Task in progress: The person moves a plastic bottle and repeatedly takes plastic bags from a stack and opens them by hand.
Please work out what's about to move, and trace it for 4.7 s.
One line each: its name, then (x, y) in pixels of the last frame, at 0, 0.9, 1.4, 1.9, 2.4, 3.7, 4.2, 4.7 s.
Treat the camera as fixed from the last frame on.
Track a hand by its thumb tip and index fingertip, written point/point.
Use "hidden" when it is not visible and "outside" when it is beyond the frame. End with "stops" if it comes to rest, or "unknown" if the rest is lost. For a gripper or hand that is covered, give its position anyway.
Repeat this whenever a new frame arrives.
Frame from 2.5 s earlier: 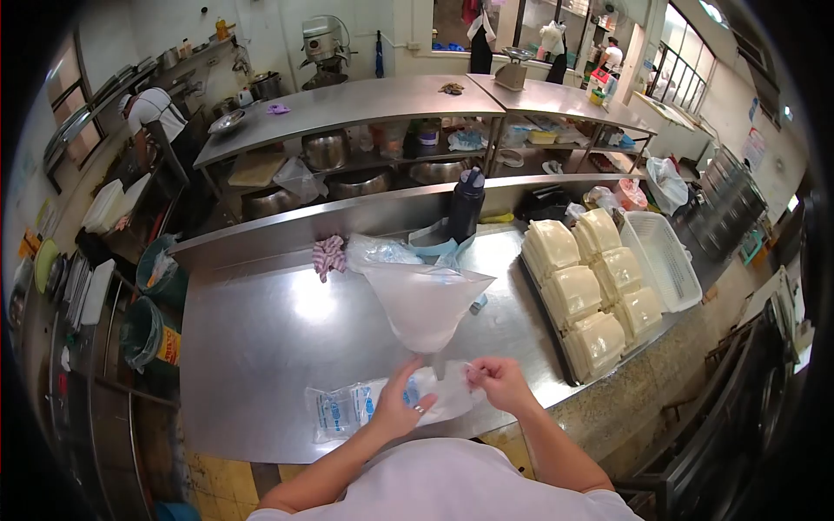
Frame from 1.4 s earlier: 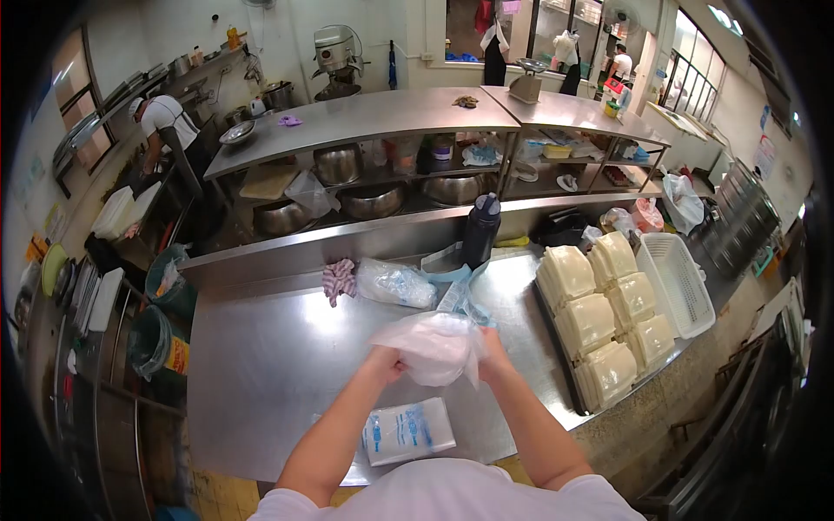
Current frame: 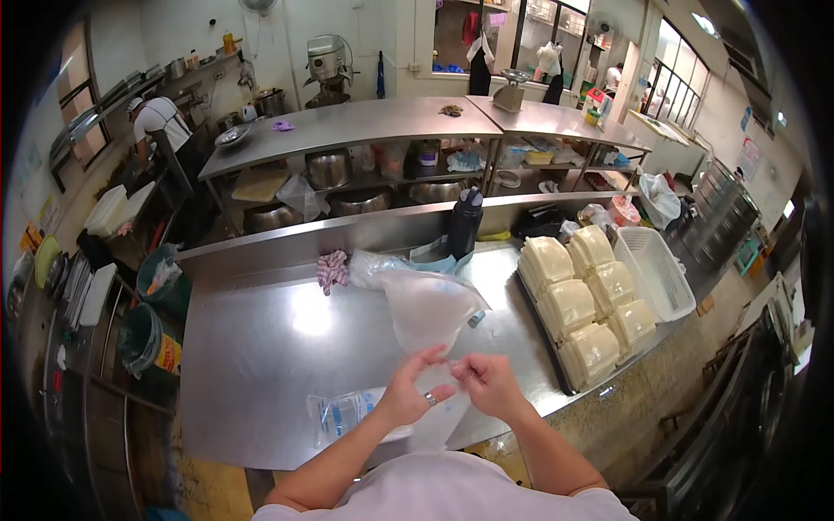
pack of plastic bags with blue print: (354, 415) (354, 415) (354, 415) (379, 410) (371, 410) (396, 399) (389, 406) (371, 411)
clear plastic bag: (440, 408) (403, 312) (426, 319) (429, 318) (429, 318) hidden hidden hidden
clear plastic bag: hidden hidden hidden hidden (438, 396) (417, 314) (432, 310) (432, 310)
left hand: (449, 386)/(445, 355) (398, 252)/(404, 264) (393, 313)/(398, 313) (396, 367)/(387, 350) (405, 431)/(395, 405) (394, 303)/(403, 304) (393, 328)/(395, 326) (403, 423)/(388, 396)
right hand: (459, 366)/(462, 376) (473, 269)/(470, 277) (453, 321)/(456, 300) (437, 401)/(448, 397) (464, 384)/(463, 389) (450, 305)/(449, 307) (440, 384)/(452, 391) (461, 379)/(459, 384)

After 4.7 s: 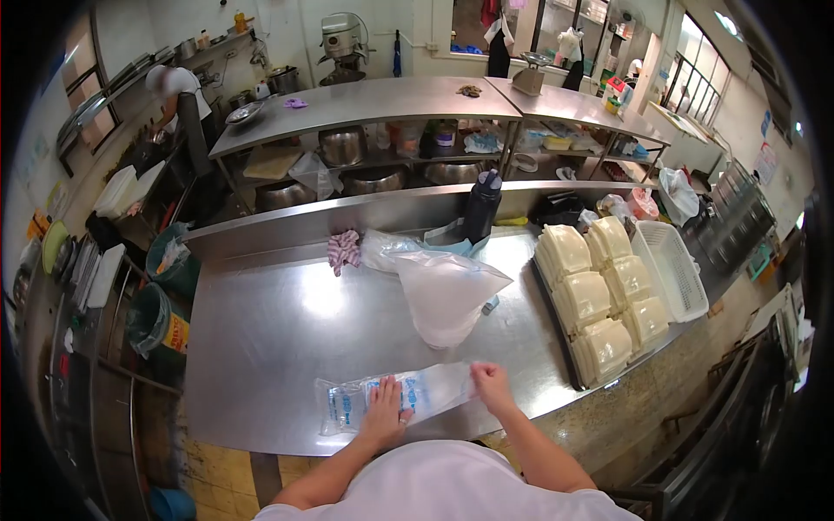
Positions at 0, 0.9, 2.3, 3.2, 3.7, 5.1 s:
pack of plastic bags with blue print: (378, 400) (401, 391) (380, 402) (390, 400) stops
clear plastic bag: (450, 384) (485, 333) (450, 297) (450, 297) hidden hidden
clear plastic bag: hidden hidden (440, 396) (465, 406) (474, 325) (455, 309)
left hand: (411, 412)/(396, 384) (445, 330)/(438, 337) (410, 401)/(395, 377) (487, 370)/(486, 358) (417, 240)/(423, 264) (436, 369)/(423, 347)
right hand: (472, 369)/(470, 375) (543, 268)/(530, 282) (444, 394)/(446, 399) (491, 348)/(491, 363) (537, 247)/(523, 255) (374, 446)/(358, 423)

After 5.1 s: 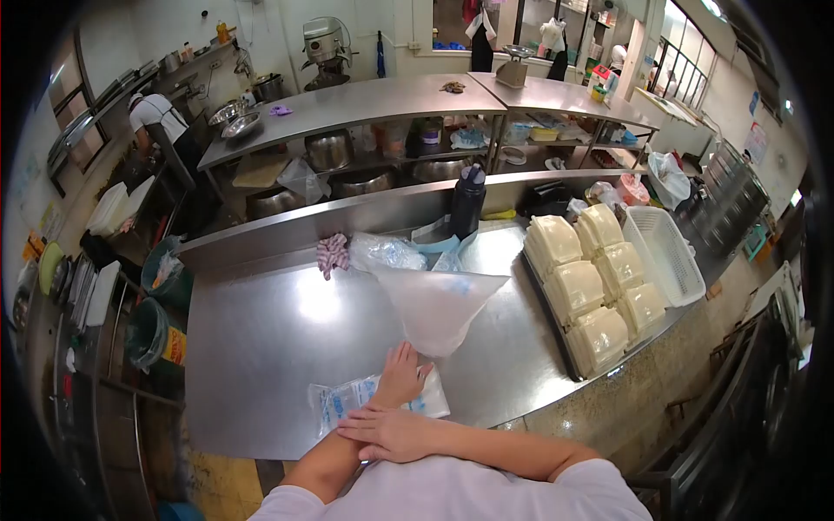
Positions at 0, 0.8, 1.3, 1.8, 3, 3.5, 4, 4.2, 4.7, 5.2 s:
pack of plastic bags with blue print: (371, 400) (369, 404) (359, 404) (359, 404) (389, 401) (353, 406) stops
clear plastic bag: hidden (442, 387) (464, 404) (452, 319) (445, 307) (445, 307) (445, 307) (445, 307) hidden hidden
clear plastic bag: hidden hidden hidden hidden hidden (439, 386) (459, 392) (461, 387) (442, 320) (442, 308)
left hand: (428, 368)/(414, 346) (400, 410)/(387, 383) (466, 393)/(469, 366) (404, 316)/(423, 316) (397, 351)/(397, 341) (438, 385)/(437, 373) (458, 394)/(446, 398) (444, 389)/(440, 390) (424, 276)/(431, 285) (410, 325)/(416, 328)
right hand: (365, 447)/(349, 425) (460, 376)/(460, 379) (472, 365)/(472, 375) (535, 270)/(524, 288) (437, 385)/(452, 383) (459, 388)/(457, 386) (480, 376)/(483, 388) (494, 350)/(485, 367) (470, 288)/(464, 287) (459, 334)/(461, 298)

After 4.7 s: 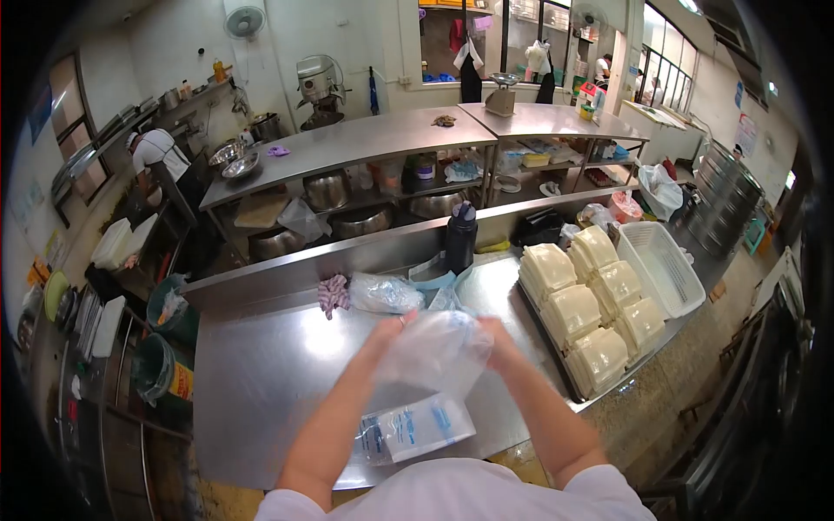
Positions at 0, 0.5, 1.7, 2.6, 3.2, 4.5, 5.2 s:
pack of plastic bags with blue print: (410, 430) (410, 430) (373, 434) (357, 434) (357, 434) (368, 435) (378, 433)
clear plastic bag: hidden hidden (449, 418) (467, 412) (446, 348) (447, 339) (447, 339)
clear plastic bag: hidden hidden hidden hidden hidden (435, 426) (444, 443)
left hand: (417, 314)/(425, 322) (408, 360)/(414, 362) (442, 417)/(437, 389) (453, 413)/(452, 414) (418, 331)/(426, 338) (405, 440)/(396, 416) (445, 429)/(449, 402)
right hand: (463, 322)/(458, 322) (453, 367)/(454, 333) (464, 416)/(462, 417) (503, 354)/(489, 366) (466, 324)/(462, 322) (437, 425)/(441, 423) (450, 411)/(454, 411)

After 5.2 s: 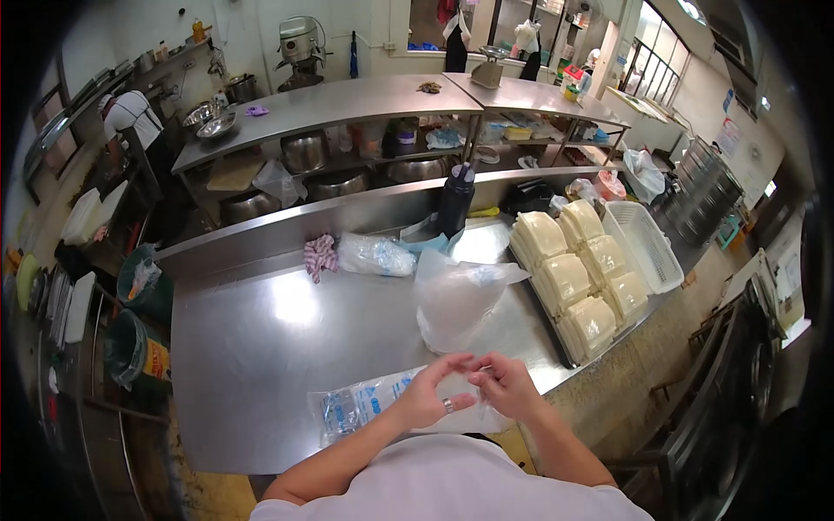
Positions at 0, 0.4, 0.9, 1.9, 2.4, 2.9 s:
pack of plastic bags with blue print: (367, 405) (367, 405) (367, 405) (367, 405) (376, 408) (394, 407)
clear plastic bag: (469, 408) (499, 370) (458, 313) (465, 299) stops
clear plastic bag: hidden hidden hidden hidden (440, 391) (490, 392)
left hand: (471, 393)/(470, 364) (475, 368)/(480, 372) (427, 276)/(434, 283) (408, 354)/(405, 339) (404, 408)/(384, 387) (501, 383)/(496, 350)
right hand: (473, 373)/(476, 373) (523, 328)/(517, 340) (480, 277)/(479, 279) (439, 389)/(448, 387) (453, 380)/(453, 385) (506, 364)/(503, 374)

